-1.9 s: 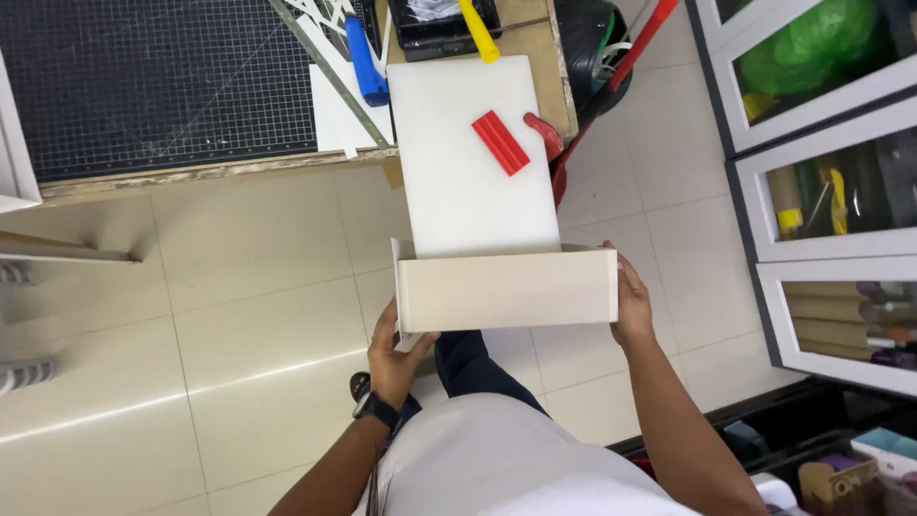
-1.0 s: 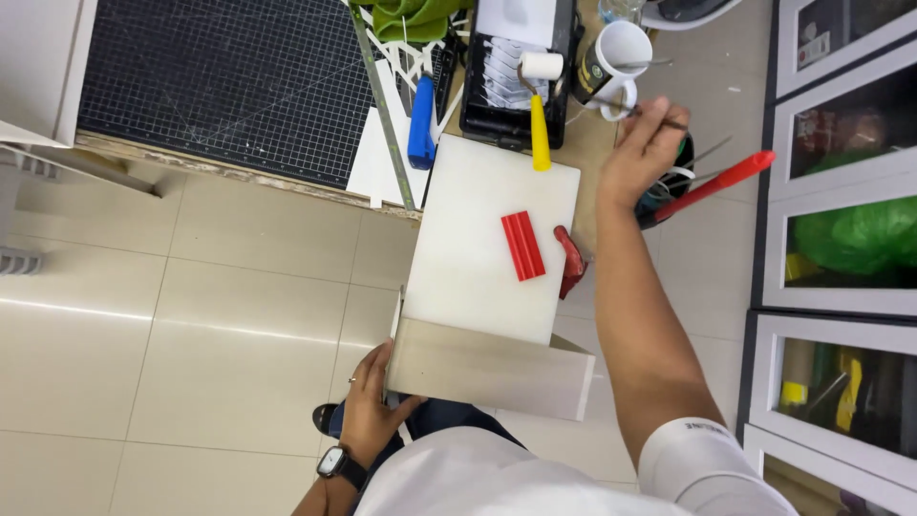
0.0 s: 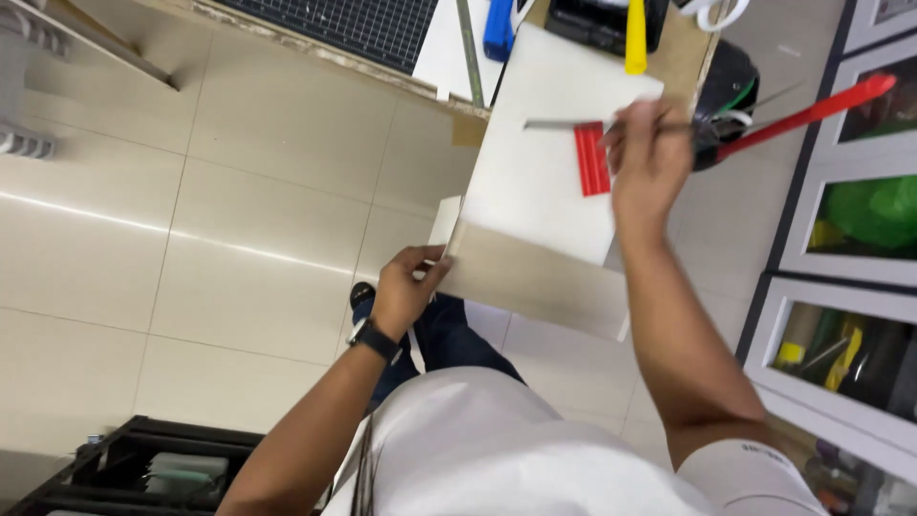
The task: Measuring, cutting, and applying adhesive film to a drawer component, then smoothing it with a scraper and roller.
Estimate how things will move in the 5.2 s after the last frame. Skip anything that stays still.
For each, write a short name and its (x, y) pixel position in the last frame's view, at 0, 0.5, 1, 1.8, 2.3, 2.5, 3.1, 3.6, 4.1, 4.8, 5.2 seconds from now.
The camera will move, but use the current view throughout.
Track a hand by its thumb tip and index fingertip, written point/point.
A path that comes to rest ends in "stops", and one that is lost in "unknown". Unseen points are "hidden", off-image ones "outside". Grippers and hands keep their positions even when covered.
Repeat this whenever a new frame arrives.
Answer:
beige drawer with white front panel: (533, 281) (537, 287) (542, 294) (536, 284) (531, 283) (530, 281) (504, 290) (504, 285) (524, 284) (529, 284) (510, 283)
thin dark brush: (605, 126) (480, 258) (476, 257) (476, 302) (462, 323) (466, 316) (436, 207) (396, 193) (554, 63) (685, 60) (685, 60)
left hand: (447, 261)/(445, 251) (431, 258)/(435, 248) (430, 259)/(438, 251) (428, 258)/(438, 249) (429, 258)/(439, 249) (430, 258)/(440, 247) (430, 259)/(441, 242) (431, 261)/(439, 243) (425, 252)/(443, 242) (443, 260)/(448, 229) (433, 266)/(441, 240)
right hand: (648, 103)/(626, 122) (468, 247)/(476, 265) (469, 242)/(472, 262) (469, 292)/(469, 307) (452, 315)/(458, 332) (442, 303)/(451, 316) (414, 223)/(435, 231) (393, 218)/(406, 208) (542, 50)/(535, 59) (664, 29)/(667, 49) (570, 172)/(594, 155)

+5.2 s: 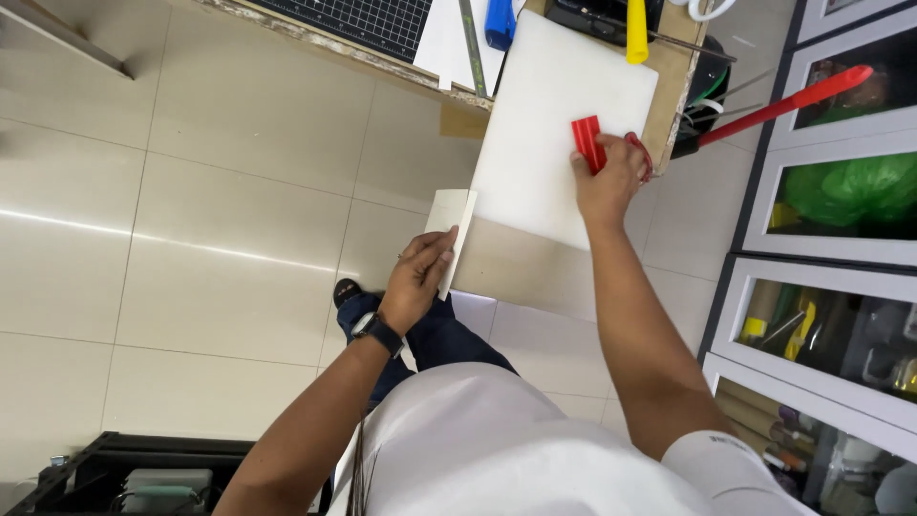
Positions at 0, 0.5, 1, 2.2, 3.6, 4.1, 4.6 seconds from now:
beige drawer with white front panel: (527, 269) (512, 268) (512, 280) (550, 275) (557, 273) (544, 251) (514, 287)
red plastic scraper: (589, 143) (462, 174) hidden (472, 209) (476, 204) hidden hidden
left hand: (448, 255)/(455, 228) (431, 256)/(437, 229) (431, 261)/(440, 226) (468, 257)/(453, 229) (426, 262)/(452, 232) stops
right hand: (577, 157)/(600, 139) (473, 187)/(470, 167) (464, 203)/(467, 206) (482, 221)/(478, 206) (492, 217)/(484, 202) (440, 242)/(449, 244) (454, 219)/(452, 216)

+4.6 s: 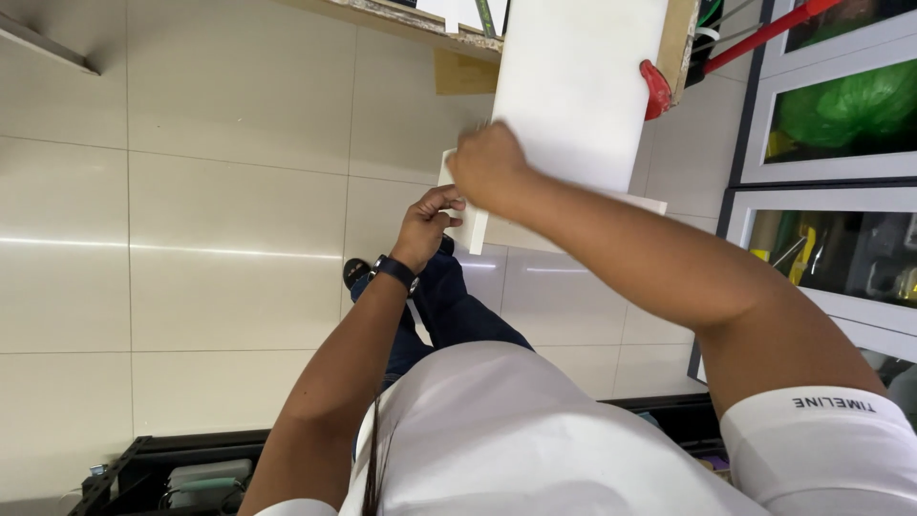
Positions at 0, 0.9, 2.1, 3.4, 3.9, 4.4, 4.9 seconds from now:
beige drawer with white front panel: (537, 238) (565, 215) (576, 212) (565, 217) (556, 220) (564, 215) (564, 218)
small roller with yellow handle: hidden outside outside outside (657, 263) (641, 270) (649, 268)
left hand: (444, 217)/(464, 191) (476, 200)/(473, 188) (484, 196)/(477, 183) (497, 263)/(464, 204) (494, 248)/(461, 189) (499, 248)/(463, 188) (510, 252)/(467, 191)
right hand: (471, 176)/(468, 173) outside outside outside (652, 271)/(643, 264) (631, 272)/(626, 265) (638, 267)/(632, 259)

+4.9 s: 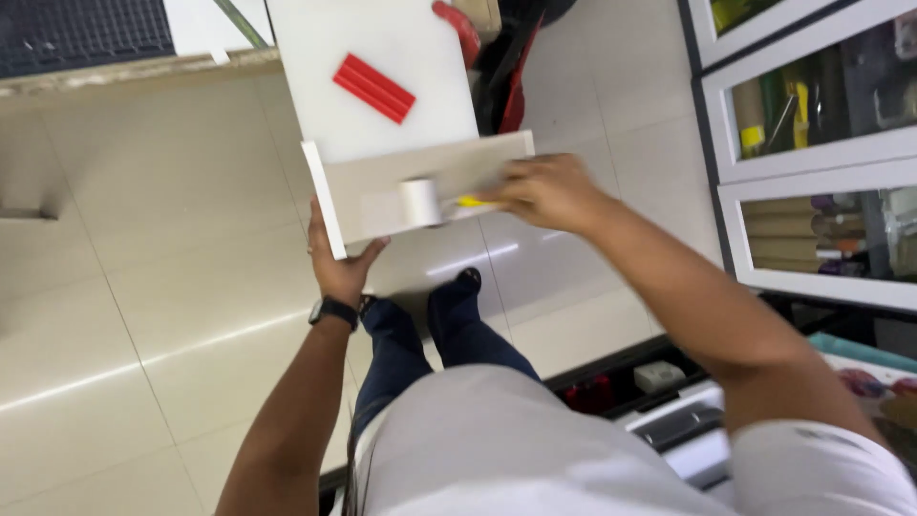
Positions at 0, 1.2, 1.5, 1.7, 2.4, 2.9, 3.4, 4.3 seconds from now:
small roller with yellow handle: (468, 201) (551, 176) (554, 214) (543, 189) (511, 179) (465, 219) (406, 239) (335, 241)
right hand: (493, 202)/(480, 196) (557, 204)/(559, 182) (556, 235)/(560, 212) (546, 223)/(551, 198) (514, 221)/(516, 197) (467, 243)/(470, 217) (410, 268)/(415, 240) (339, 275)/(349, 249)

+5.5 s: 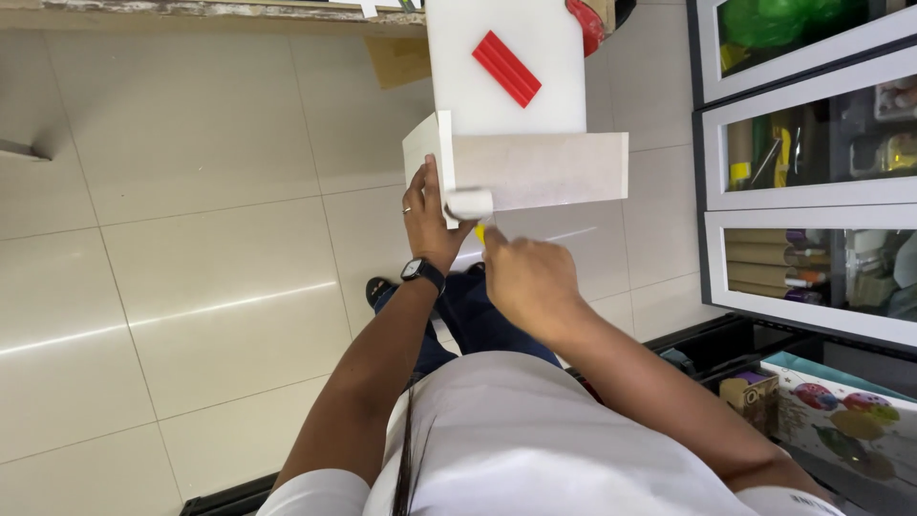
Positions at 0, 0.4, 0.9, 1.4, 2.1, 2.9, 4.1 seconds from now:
beige drawer with white front panel: (530, 169) (527, 168) (531, 172) (531, 169) (539, 166) (515, 189) (527, 182)
small roller with yellow handle: (480, 229) (478, 211) (479, 219) (478, 198) (562, 178) (514, 154) (591, 149)
right hand: (494, 248)/(491, 232) (495, 239)/(491, 230) (493, 220)/(494, 226) (491, 218)/(494, 216) (579, 183)/(568, 176) (540, 161)/(531, 158) (610, 155)/(599, 152)

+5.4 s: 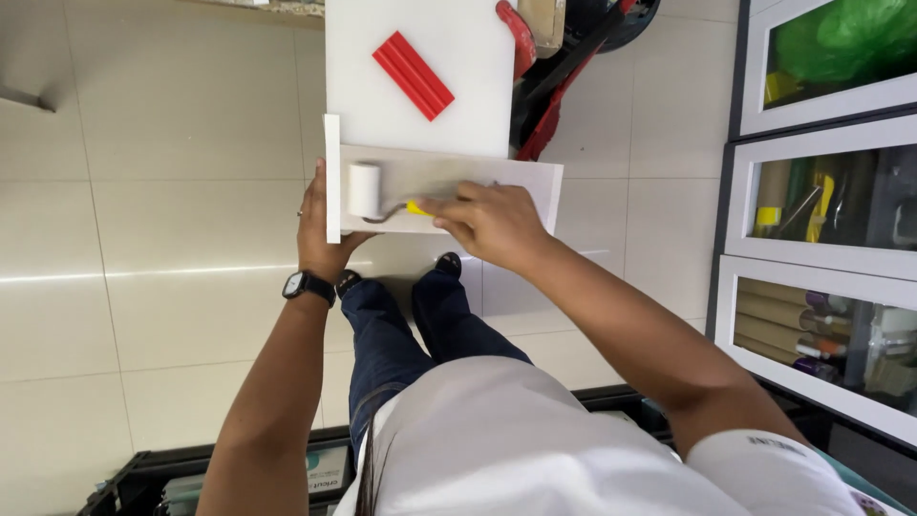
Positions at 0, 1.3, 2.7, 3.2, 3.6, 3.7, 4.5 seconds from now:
beige drawer with white front panel: (441, 183) (440, 192) (438, 200) (434, 187) (433, 185) (431, 202) (409, 194)
small roller with yellow handle: (415, 206) (404, 232) (564, 220) (577, 251) (554, 236) (559, 204) outside
left hand: (382, 228)/(315, 160) (382, 235)/(318, 166) (378, 232)/(313, 162) (365, 236)/(313, 156) (344, 251)/(315, 168) (341, 260)/(316, 170) (314, 190)/(317, 140)
right hand: (450, 218)/(434, 213) (427, 241)/(411, 232) (563, 247)/(569, 225) (585, 271)/(580, 258) (570, 256)/(563, 233) (574, 218)/(582, 199) (335, 124)/(328, 118)

